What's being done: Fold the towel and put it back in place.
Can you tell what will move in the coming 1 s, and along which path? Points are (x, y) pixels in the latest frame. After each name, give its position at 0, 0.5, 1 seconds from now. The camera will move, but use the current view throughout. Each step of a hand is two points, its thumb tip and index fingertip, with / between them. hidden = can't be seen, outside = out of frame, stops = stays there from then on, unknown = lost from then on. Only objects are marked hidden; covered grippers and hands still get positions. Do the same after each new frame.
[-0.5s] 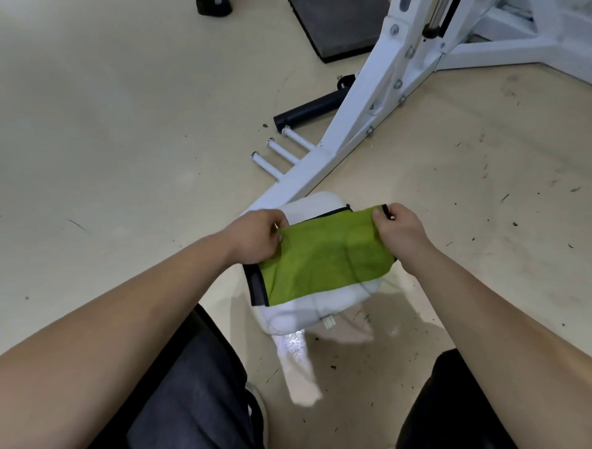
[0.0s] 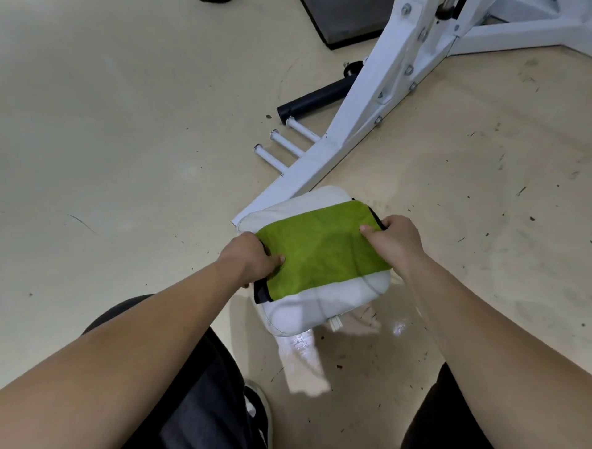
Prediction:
green towel with black trim: (319, 249) (308, 241) (333, 248)
left hand: (283, 257)/(258, 261) (270, 224)/(261, 216) (341, 219)/(329, 217)
right hand: (363, 225)/(371, 233) (346, 234)/(356, 228) (367, 219)/(364, 222)

